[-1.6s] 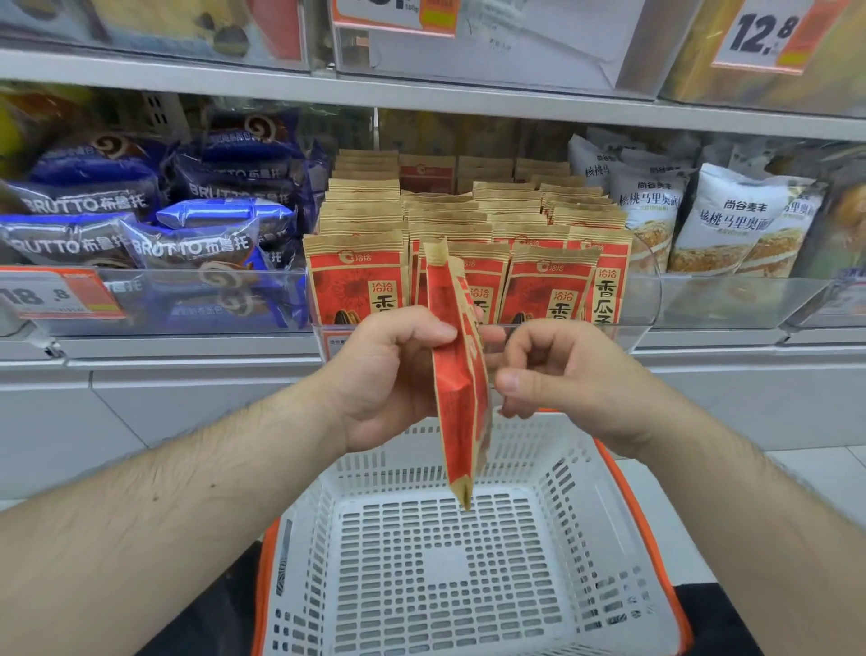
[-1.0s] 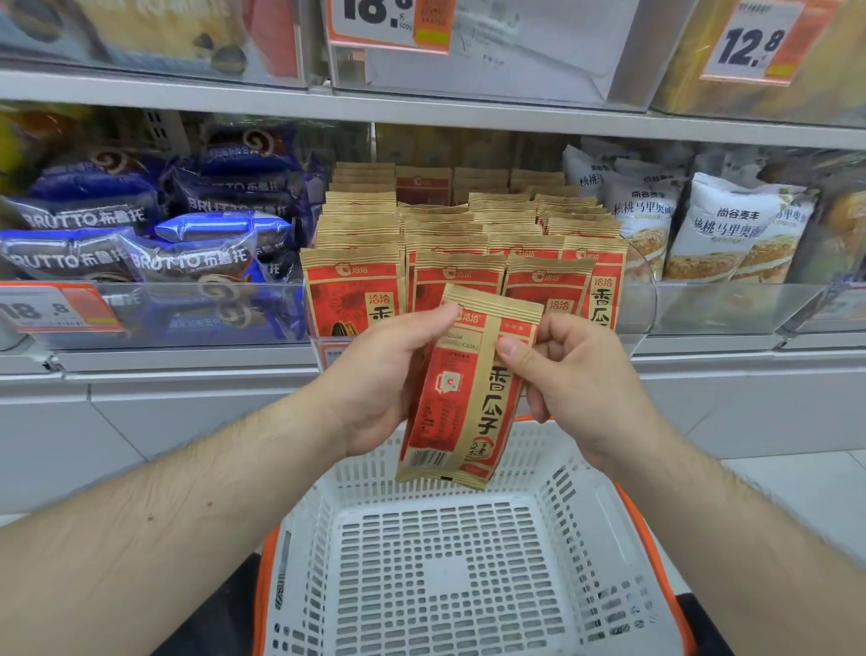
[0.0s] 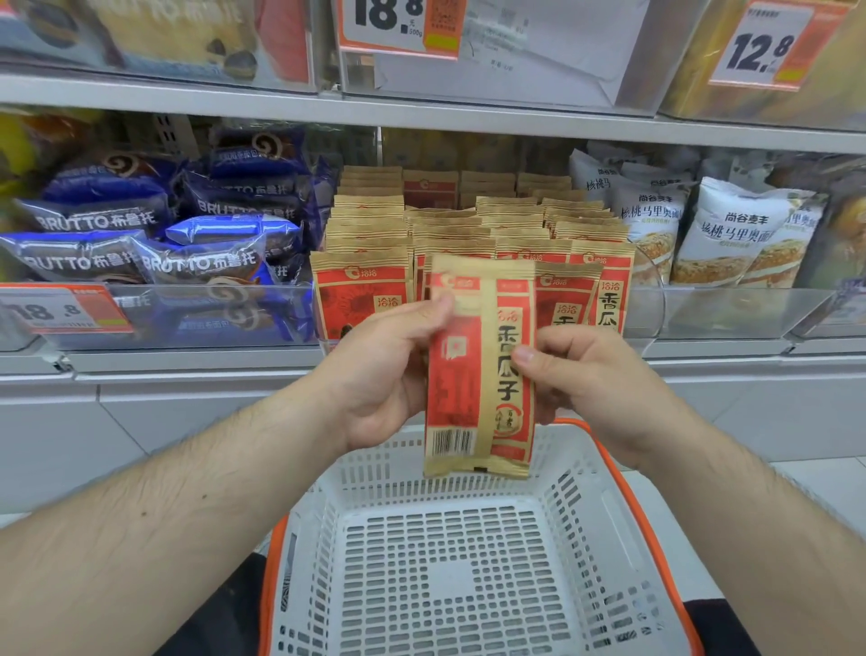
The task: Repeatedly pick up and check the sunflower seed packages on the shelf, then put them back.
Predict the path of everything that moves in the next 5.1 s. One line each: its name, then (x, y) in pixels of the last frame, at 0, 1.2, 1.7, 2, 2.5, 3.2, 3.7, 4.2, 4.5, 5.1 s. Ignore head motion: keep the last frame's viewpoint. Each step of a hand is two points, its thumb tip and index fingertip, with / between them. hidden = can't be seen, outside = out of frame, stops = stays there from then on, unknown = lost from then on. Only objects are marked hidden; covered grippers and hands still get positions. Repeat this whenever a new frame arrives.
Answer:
red and tan sunflower seed packet: (480, 368) (473, 371) (490, 401) (494, 418) (489, 377) (472, 352) (480, 370) (477, 354) (476, 357) (547, 120)
left hand: (457, 304)/(488, 312) (511, 369)/(481, 317) (513, 379)/(511, 348) (497, 377)/(524, 393) (489, 352)/(500, 340) (454, 315)/(468, 317) (485, 343)/(518, 321) (442, 291)/(481, 298) (460, 288)/(494, 300) (364, 129)/(375, 115)
right hand: (506, 353)/(503, 377) (485, 412)/(491, 375) (500, 346)/(506, 377) (500, 350)/(498, 379) (492, 370)/(517, 399) (514, 434)/(531, 451) (474, 420)/(475, 390) (485, 352)/(494, 338) (485, 350)/(493, 331) (551, 148)/(548, 145)

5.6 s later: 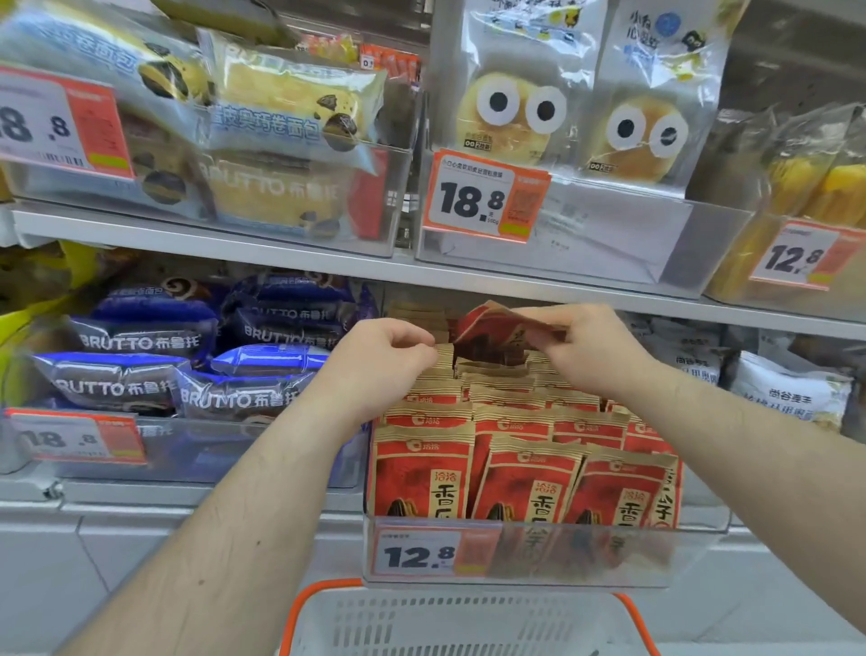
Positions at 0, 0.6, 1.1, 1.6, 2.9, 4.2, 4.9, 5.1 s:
red and tan sunflower seed packet: (498, 331) (488, 333) (494, 332) (479, 344) hidden hidden (497, 356) (497, 356)
red and tan sunflower seed packet: hidden hidden hidden hidden (501, 340) (527, 499) outside outside
left hand: (433, 343)/(441, 334) (430, 356)/(438, 345) (432, 358)/(439, 349) (433, 359)/(439, 353) (436, 359)/(439, 343) (530, 434)/(557, 416) (490, 529)/(536, 546) (498, 538)/(568, 586)
right hand: (528, 332)/(506, 312) (513, 321)/(507, 338) (515, 322)/(531, 351) (501, 320)/(498, 319) (540, 317)/(522, 313) (581, 395)/(579, 411) (576, 548)/(564, 600) (584, 562)/(585, 620)

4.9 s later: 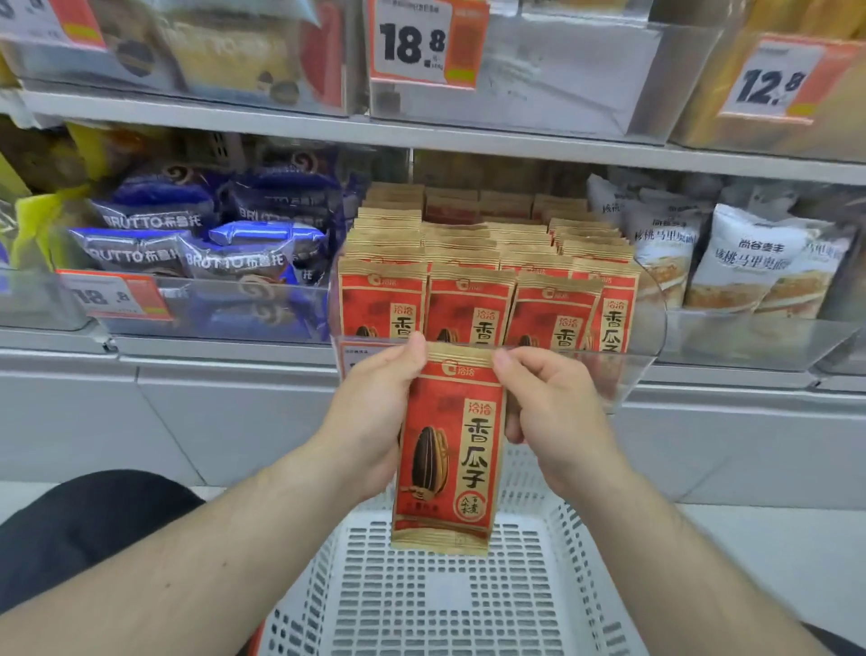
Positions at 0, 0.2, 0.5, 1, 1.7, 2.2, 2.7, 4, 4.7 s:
red and tan sunflower seed packet: (451, 448) (462, 457) (464, 472) (450, 473) (457, 426) (464, 405) (462, 408) (473, 487) (461, 471)
left hand: (421, 333)/(465, 352) (428, 340)/(477, 367) (440, 357)/(461, 369) (417, 358)/(445, 374) (426, 359)/(454, 358) (442, 380)/(463, 372) (440, 384)/(462, 381) (485, 428)/(504, 466) (447, 413)/(450, 448)
right hand: (496, 350)/(481, 386) (503, 362)/(493, 396) (507, 374)/(499, 410) (488, 370)/(478, 415) (495, 389)/(481, 415) (500, 409)/(490, 417) (489, 504)/(484, 421) (481, 414)/(489, 446) (497, 544)/(509, 569)

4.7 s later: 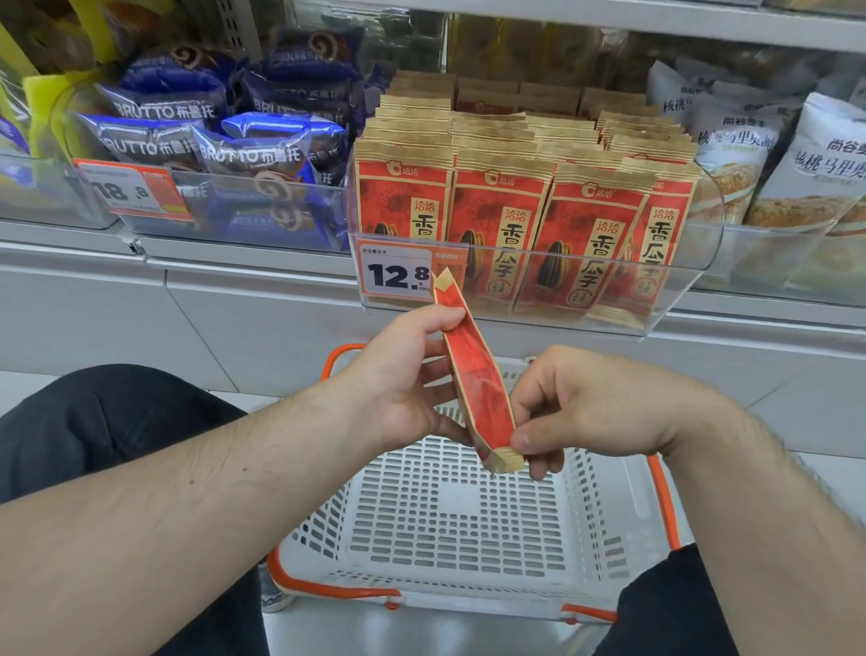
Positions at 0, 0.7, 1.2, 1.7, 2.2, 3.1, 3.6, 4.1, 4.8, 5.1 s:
red and tan sunflower seed packet: (476, 372) (464, 384) (487, 376) (492, 384) (500, 338) (511, 334) (473, 376) (491, 396) (477, 377) (483, 379)
left hand: (466, 318)/(467, 351) (461, 379)/(490, 359) (479, 317)/(505, 319) (457, 279)/(497, 296) (480, 300)/(502, 301) (490, 370)/(504, 325) (509, 375)/(500, 344) (495, 342)/(517, 329) (470, 315)/(468, 326) (470, 315)/(466, 325)
right hand: (508, 442)/(518, 462) (471, 416)/(487, 435) (519, 307)/(519, 336) (534, 286)/(520, 336) (520, 320)/(510, 339) (515, 384)/(509, 358) (503, 328)/(502, 352) (510, 314)/(506, 352) (494, 436)/(522, 453) (507, 430)/(520, 453)

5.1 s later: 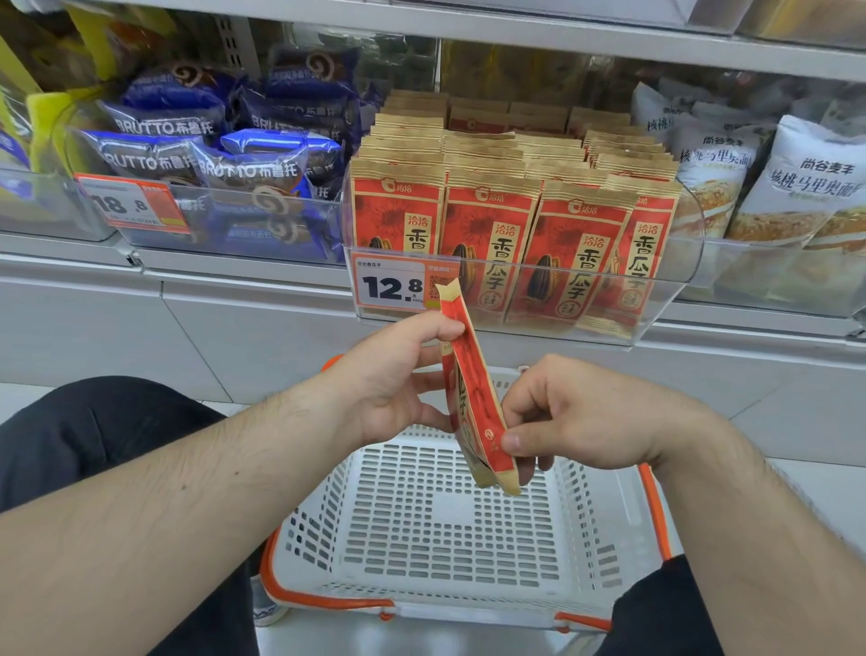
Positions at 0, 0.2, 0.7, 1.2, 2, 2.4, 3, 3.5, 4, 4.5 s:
red and tan sunflower seed packet: (475, 388) (475, 387) (471, 374) (472, 340) (572, 33) (516, 56) (494, 87) (487, 112) (482, 117) (476, 118)
left hand: (462, 326)/(458, 336) (463, 327)/(460, 336) (458, 323)/(486, 311) (446, 270)/(482, 287) (394, 33)/(413, 68) (412, 112)/(418, 107) (399, 101)/(409, 101) (403, 109)/(414, 107) (403, 112)/(414, 109) (410, 114)/(417, 110)
right hand: (498, 438)/(511, 460) (495, 442)/(508, 460) (480, 377)/(482, 360) (461, 344)/(480, 329) (572, 67)/(579, 66) (529, 61)/(531, 48) (504, 87)/(506, 87) (494, 112)/(496, 120) (500, 132)/(504, 133) (474, 132)/(491, 121)

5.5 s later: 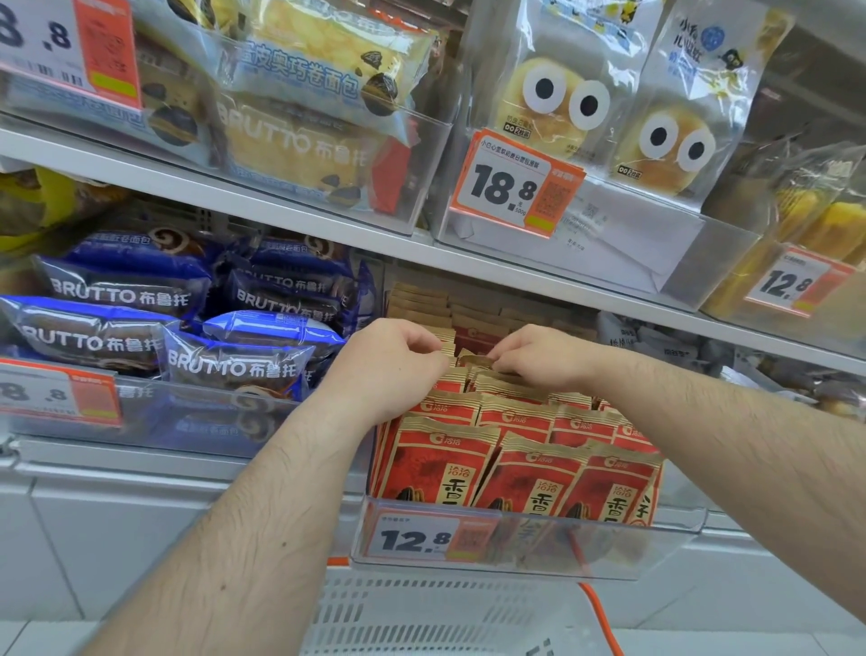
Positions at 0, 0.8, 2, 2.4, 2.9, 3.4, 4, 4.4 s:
red and tan sunflower seed packet: hidden (495, 354) (557, 563) (568, 603) (611, 622) (602, 591) (614, 550) (615, 542)
left hand: (448, 346)/(451, 339) (445, 349)/(449, 339) (540, 415)/(563, 422) (550, 457)/(577, 461) (601, 487)/(624, 501) (602, 511)/(612, 509) (620, 580)/(609, 552) (600, 563)/(599, 532)
right hand: (494, 360)/(478, 374) (519, 304)/(513, 309) (585, 419)/(599, 398) (618, 473)/(610, 504) (645, 504)/(626, 512) (646, 519)/(637, 564) (642, 543)/(628, 568) outside/(603, 559)

